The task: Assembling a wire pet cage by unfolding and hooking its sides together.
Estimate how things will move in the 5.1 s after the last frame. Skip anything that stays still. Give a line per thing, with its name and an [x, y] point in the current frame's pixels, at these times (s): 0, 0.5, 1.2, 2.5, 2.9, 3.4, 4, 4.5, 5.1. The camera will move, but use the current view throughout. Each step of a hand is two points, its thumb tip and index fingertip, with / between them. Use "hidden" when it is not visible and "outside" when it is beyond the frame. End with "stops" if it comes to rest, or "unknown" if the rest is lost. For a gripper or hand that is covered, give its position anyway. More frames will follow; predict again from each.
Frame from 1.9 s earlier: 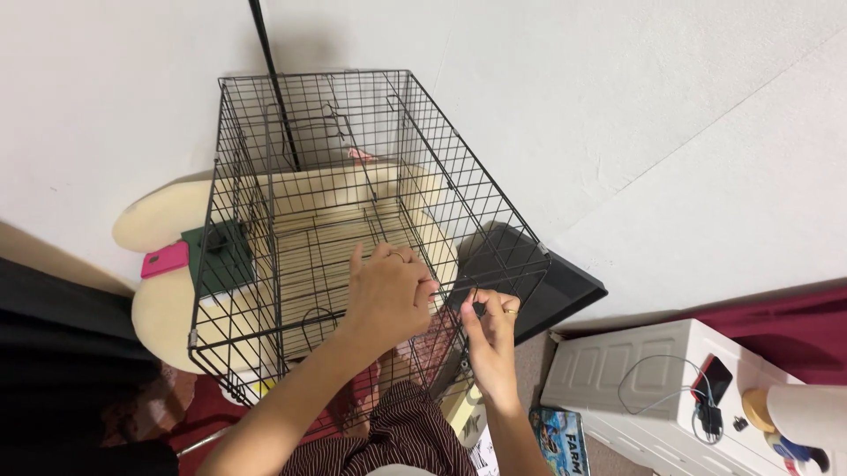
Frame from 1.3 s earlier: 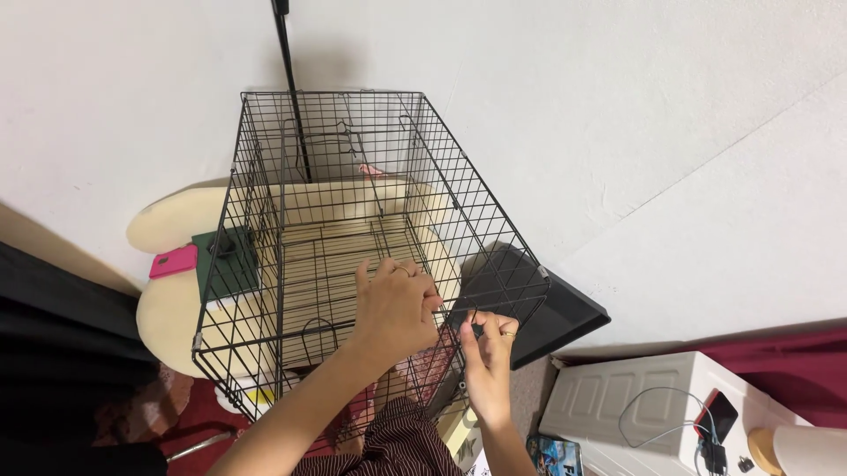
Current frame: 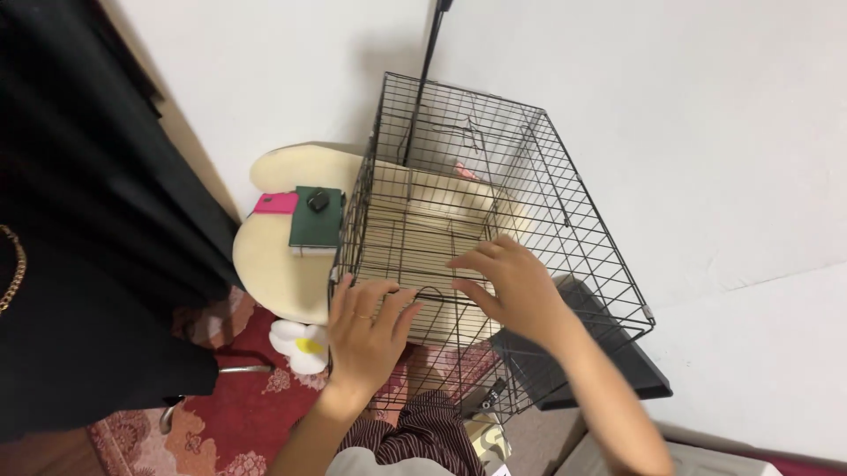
black wire pet cage: [470, 241] [455, 242] [459, 242] [471, 230] [451, 222] [444, 226] [458, 225] [457, 227] [476, 228]
left hand: [415, 306]/[406, 294] [406, 319]/[388, 304] [409, 296]/[418, 327] [396, 363]/[387, 319] [680, 345]/[669, 300] [646, 351]/[673, 328] [587, 365]/[606, 346] [584, 364]/[607, 345] [582, 385]/[606, 363]
right hand: [457, 280]/[458, 264] [430, 272]/[438, 276] [428, 279]/[453, 285] [676, 336]/[671, 323] [582, 363]/[591, 357] [595, 357]/[583, 356] [591, 349]/[585, 344] [589, 348]/[581, 347] [643, 345]/[606, 336]

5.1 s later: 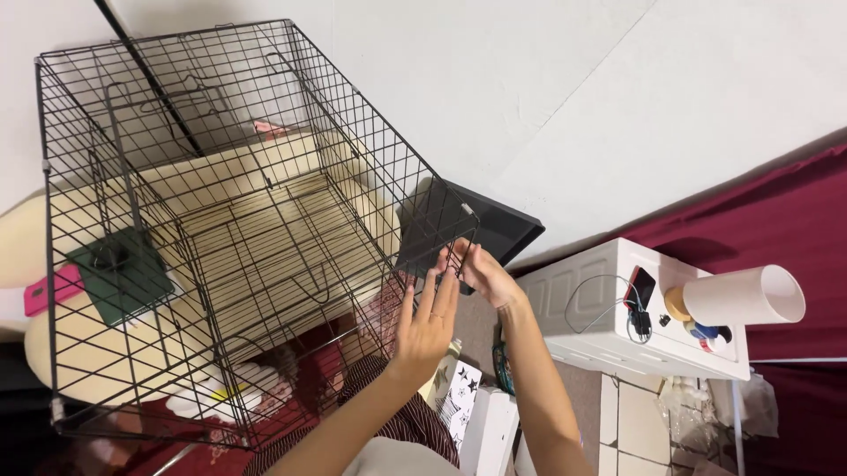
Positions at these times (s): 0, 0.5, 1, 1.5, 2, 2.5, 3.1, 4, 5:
black wire pet cage: [251, 227] [253, 228] [243, 230] [237, 229] [234, 232] [236, 241] [246, 235] [213, 296] [222, 284]
left hand: [443, 311]/[451, 281] [439, 300]/[440, 276] [420, 327]/[440, 295] [420, 309]/[429, 281] [421, 311]/[430, 279] [423, 319]/[428, 284] [428, 343]/[438, 298] [150, 462]/[127, 456] [116, 474]/outside
right hand: [475, 243]/[449, 250] [470, 255]/[452, 253] [449, 288]/[439, 257] [437, 283]/[433, 254] [438, 280]/[438, 251] [452, 277]/[434, 262] [463, 236]/[442, 260] outside [139, 457]/[165, 443]

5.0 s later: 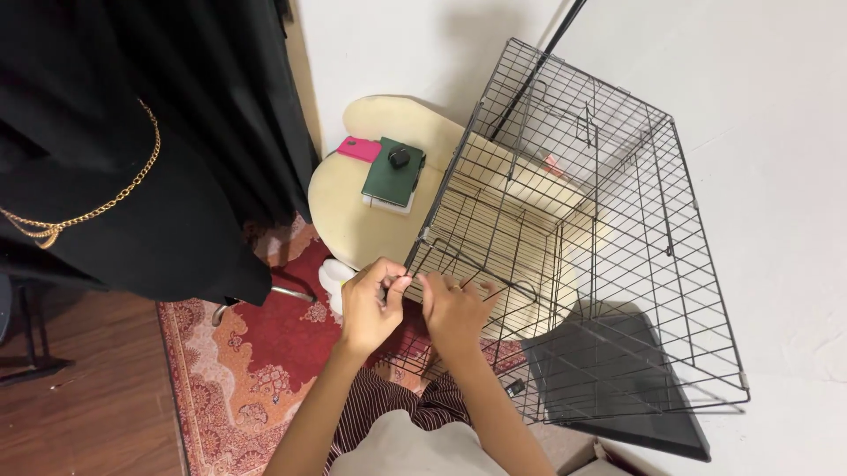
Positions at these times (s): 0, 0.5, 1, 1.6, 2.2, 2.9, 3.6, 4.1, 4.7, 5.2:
black wire pet cage: [577, 241] [568, 227] [558, 233] [567, 238] [568, 240] [562, 246] [558, 218] [558, 212] [558, 213] [544, 210]
left hand: [405, 277]/[400, 274] [406, 266]/[403, 263] [392, 283]/[383, 273] [397, 313]/[387, 312] [396, 311]/[382, 315] [393, 332]/[373, 304] [630, 413]/[669, 391] [624, 379]/[659, 367] [618, 378]/[647, 366] [623, 371]/[657, 355]
right hand: [419, 281]/[430, 288] [415, 291]/[431, 299] [418, 339]/[413, 325] [423, 339]/[406, 311] [421, 342]/[407, 313] [436, 383]/[427, 362] [666, 374]/[634, 358] [669, 373]/[632, 362] [639, 376]/[631, 360] [627, 365]/[619, 356]

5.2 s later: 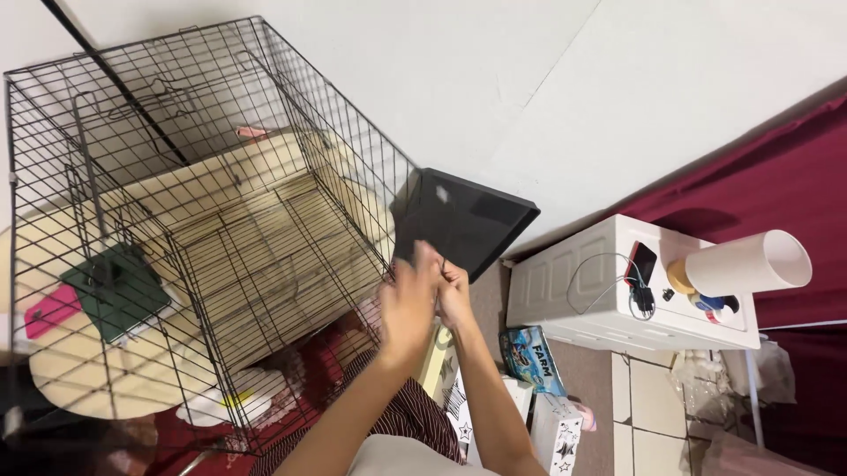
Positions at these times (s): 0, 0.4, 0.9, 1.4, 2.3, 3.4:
black wire pet cage: [218, 231] [228, 226] [248, 240] [246, 244] [236, 239] [277, 261]
left hand: [416, 284]/[421, 250] [407, 287]/[422, 251] [407, 288]/[430, 255] [414, 292]/[433, 258] [422, 302]/[433, 265] [470, 398]/[479, 362]
right hand: [430, 259]/[420, 259] [436, 271]/[430, 250] [438, 324]/[439, 293] [432, 332]/[435, 318] [450, 262]/[441, 252] [466, 255]/[449, 246]

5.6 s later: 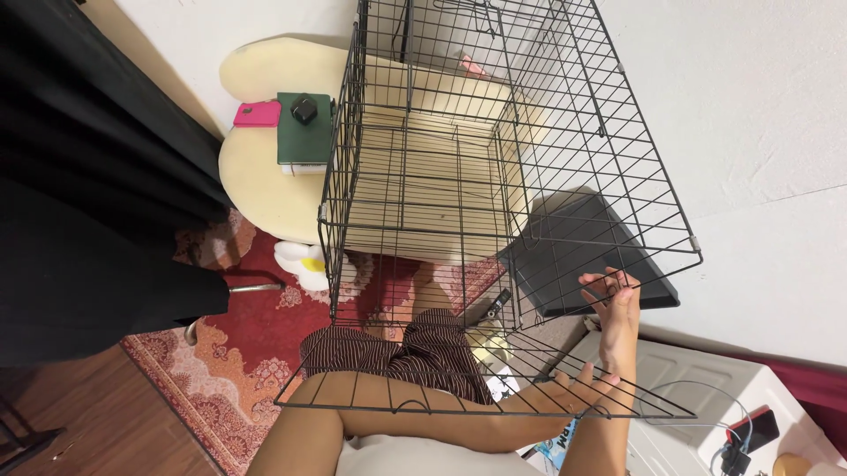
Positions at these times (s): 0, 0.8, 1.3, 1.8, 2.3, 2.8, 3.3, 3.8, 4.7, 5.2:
black wire pet cage: [483, 178] [484, 168] [491, 170] [459, 177] [483, 179] [475, 179] [467, 187] [476, 197] [481, 215] [483, 205]
left hand: outside/[580, 452] [565, 354]/[593, 324] [554, 357]/[580, 335] [304, 255]/[248, 192] [343, 260]/[336, 222] [349, 276]/[343, 255] [340, 318]/[346, 312] [348, 336]/[361, 351] [374, 344]/[374, 353] [378, 339]/[380, 345]
right hand: [631, 287]/[609, 271] [628, 287]/[606, 273] [634, 293]/[610, 279] [713, 282]/[687, 229] [599, 287]/[664, 244] [617, 294]/[631, 270] [592, 345]/[606, 316] [576, 362]/[627, 347] [563, 372]/[616, 367] [563, 391]/[618, 389]

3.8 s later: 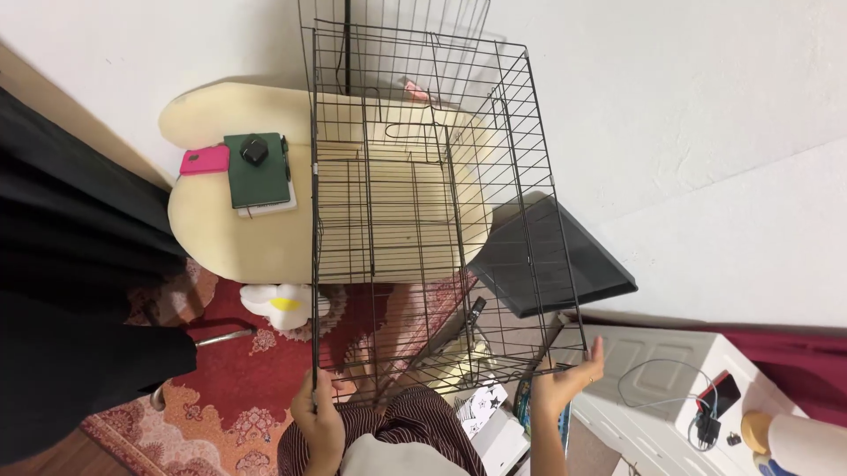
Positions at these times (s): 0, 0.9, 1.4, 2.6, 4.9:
black wire pet cage: [430, 212] [438, 228] [438, 218] [461, 238] [381, 257]
left hand: [320, 371]/[337, 384] [350, 374]/[352, 382] [353, 368]/[356, 374] [431, 372]/[424, 386] [430, 394]/[414, 392]
right hand: [549, 357]/[592, 335] [538, 367]/[586, 355] [541, 386]/[592, 376] [517, 391]/[539, 378] unknown

